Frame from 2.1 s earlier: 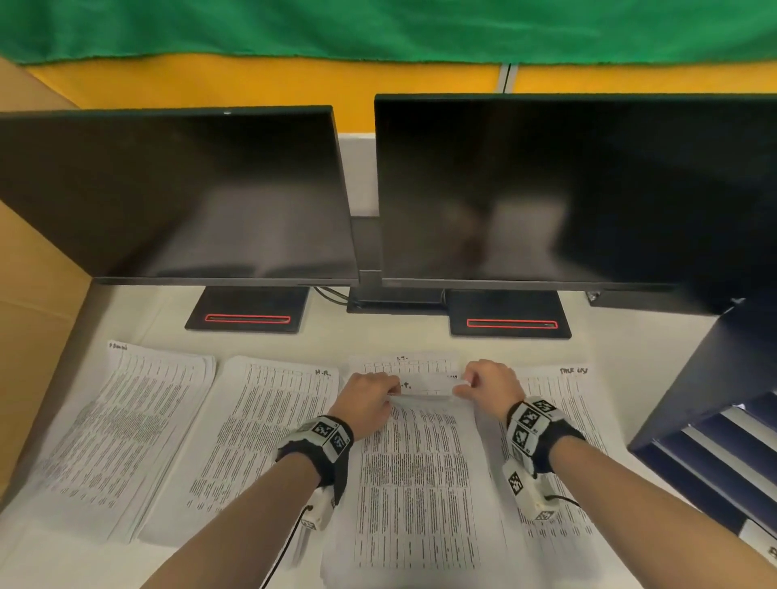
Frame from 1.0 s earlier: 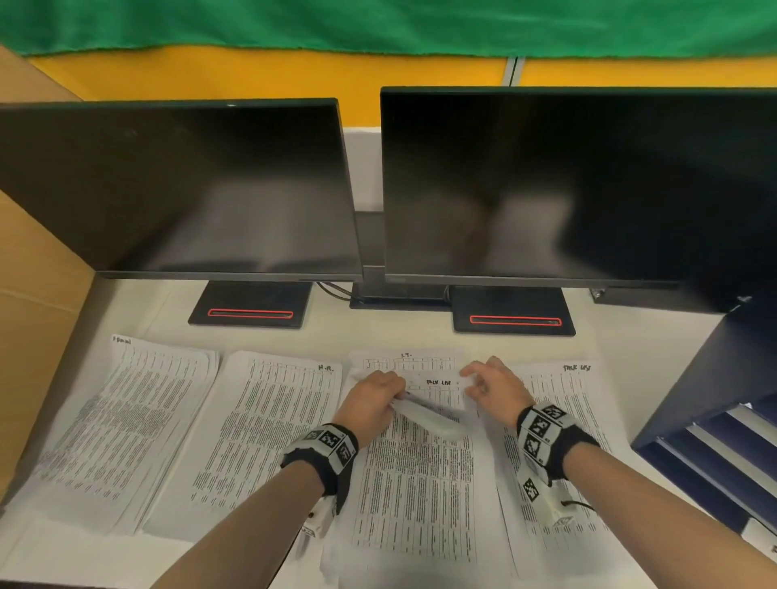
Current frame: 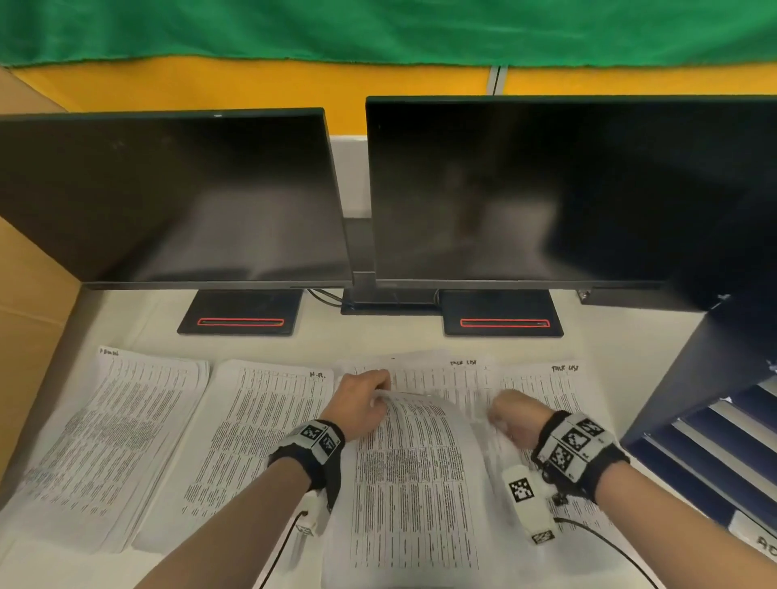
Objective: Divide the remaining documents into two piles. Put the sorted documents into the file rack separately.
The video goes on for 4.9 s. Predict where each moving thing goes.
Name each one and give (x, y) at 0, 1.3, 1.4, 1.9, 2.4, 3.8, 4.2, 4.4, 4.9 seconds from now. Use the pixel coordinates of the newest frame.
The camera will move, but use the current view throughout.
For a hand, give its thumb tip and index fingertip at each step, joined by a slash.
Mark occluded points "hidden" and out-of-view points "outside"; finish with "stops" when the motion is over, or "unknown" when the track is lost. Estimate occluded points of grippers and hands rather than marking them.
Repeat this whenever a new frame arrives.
paper stack marked I.T.: (410, 486) (412, 490) (411, 491) (410, 494) (408, 490) (417, 408) (408, 349) (401, 327) (400, 305)
printed sheet marked Task List: (464, 401) (553, 467) (553, 467) (553, 467) (553, 467) hidden hidden hidden hidden
printed sheet marked Task List: hidden (430, 384) (428, 390) (430, 392) (475, 407) hidden hidden hidden hidden
left hand: (382, 398)/(385, 400) (383, 401)/(390, 399) (382, 401)/(392, 402) (374, 407)/(386, 403) (381, 398)/(379, 394) (407, 322)/(411, 320) (332, 261)/(276, 233) (346, 279)/(327, 272) (350, 291)/(335, 278)
right hand: (500, 414)/(494, 427) (440, 396)/(452, 414) (443, 376)/(454, 405) (439, 376)/(449, 386) (484, 412)/(481, 403) (448, 352)/(473, 320) (464, 298)/(455, 289) (456, 288)/(449, 278) (443, 279)/(456, 270)

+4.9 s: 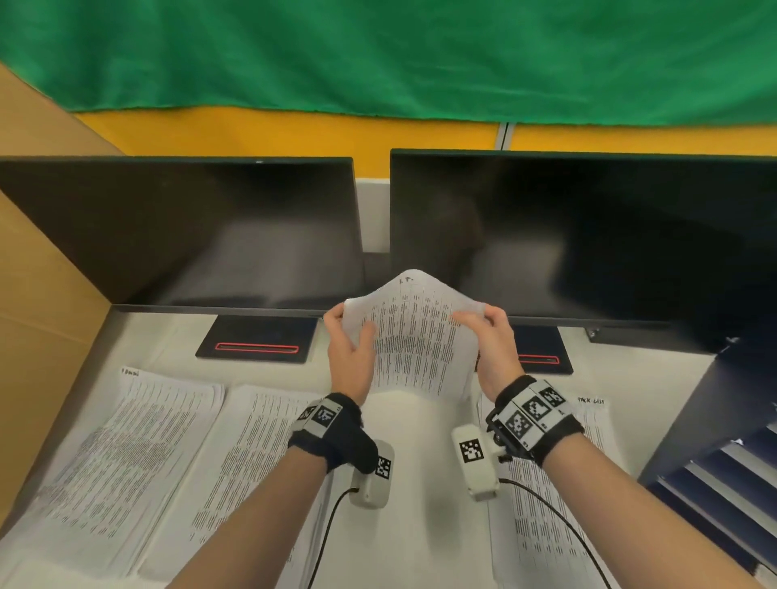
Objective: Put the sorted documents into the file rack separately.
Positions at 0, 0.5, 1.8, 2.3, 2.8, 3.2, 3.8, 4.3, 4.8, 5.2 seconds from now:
paper stack marked I.T.: (414, 336) (409, 338) outside outside outside hidden hidden hidden hidden hidden
paper stack marked Task List: (552, 510) (552, 510) (552, 510) (552, 510) (552, 510) (552, 510) (599, 505) (637, 435) (655, 392) (623, 387)
left hand: (367, 322)/(354, 308) (361, 320)/(358, 304) (563, 535)/(585, 507) outside (708, 543)/(723, 538) (590, 459)/(590, 463) (494, 438)/(465, 433) (496, 380)/(498, 374) (500, 361)/(492, 349) (494, 371)/(496, 357)
right hand: (456, 313)/(468, 305) (467, 317)/(464, 269) outside outside outside outside (615, 501)/(622, 493) (618, 435)/(612, 411) (637, 374)/(633, 364) (620, 403)/(612, 376)

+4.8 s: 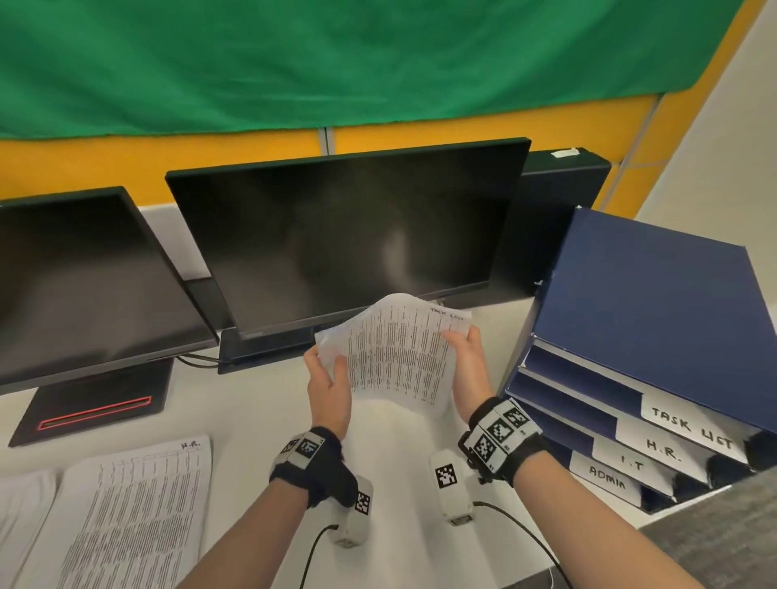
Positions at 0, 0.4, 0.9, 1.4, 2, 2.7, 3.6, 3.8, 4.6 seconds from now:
paper stack marked Task List: (396, 352) (392, 353) (544, 482) (618, 456) (662, 417) hidden hidden hidden hidden
paper stack marked H.R.: (128, 516) (128, 516) (128, 516) (128, 516) (128, 516) (77, 570) (240, 488) (339, 472) (530, 557)
left hand: (340, 353)/(331, 345) (342, 363)/(345, 350) (468, 438)/(486, 429) (530, 391)/(550, 392) (524, 354)/(536, 385) (235, 471)/(191, 454) (307, 461)/(297, 431) (386, 431)/(384, 428) (476, 493)/(480, 477)
right hand: (444, 333)/(442, 325) (443, 360)/(436, 340) (616, 489)/(606, 472) (685, 494)/(661, 488) (641, 412)/(638, 411) (369, 458)/(357, 460) (346, 435)/(341, 449) (375, 430)/(375, 433) outside/(563, 579)

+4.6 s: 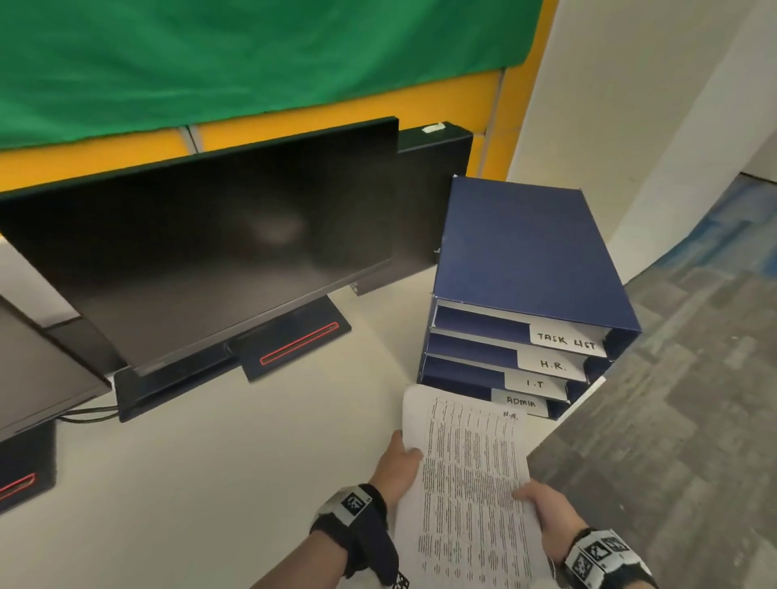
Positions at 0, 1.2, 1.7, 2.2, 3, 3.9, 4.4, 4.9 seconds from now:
paper stack marked H.R.: (467, 486) (513, 389) hidden hidden hidden hidden hidden hidden
paper stack marked Admin: outside outside outside outside outside (187, 486) (178, 493) (64, 415)
left hand: (418, 451)/(420, 436) (449, 394)/(456, 379) (397, 360)/(407, 374) outside (203, 516)/(178, 529) (159, 513)/(152, 514) (137, 495)/(140, 476) (105, 430)/(80, 415)
right hand: (517, 504)/(504, 497) (584, 369)/(553, 372) (506, 352)/(504, 343) (318, 452)/(304, 458) (261, 466)/(249, 476) (270, 453)/(279, 434) (285, 474)/(280, 444) (224, 407)/(218, 390)

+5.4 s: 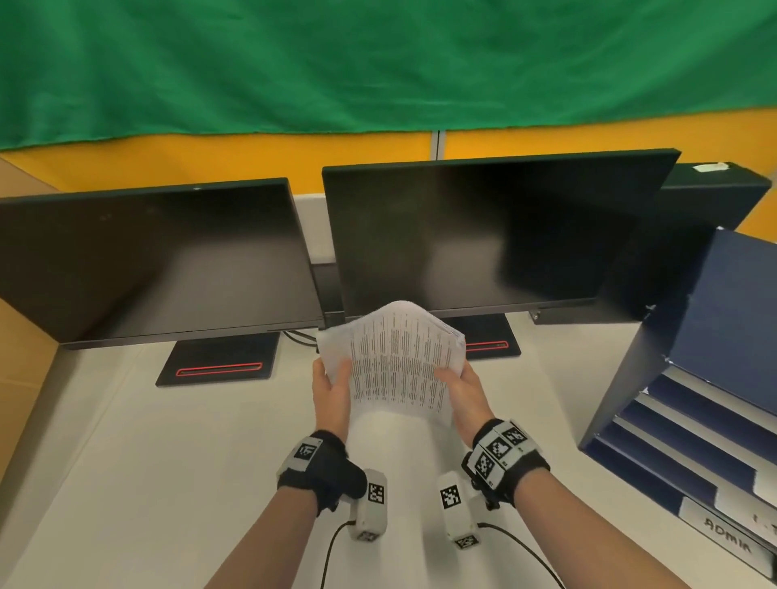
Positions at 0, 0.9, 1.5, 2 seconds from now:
paper stack marked Admin: (395, 362) (636, 579) (684, 552) (701, 513)
left hand: (350, 362)/(344, 351) (559, 503)/(570, 489) (599, 532)/(602, 512) (597, 467)/(589, 469)
right hand: (434, 370)/(432, 352) outside (742, 567)/(727, 568) (674, 518)/(663, 511)

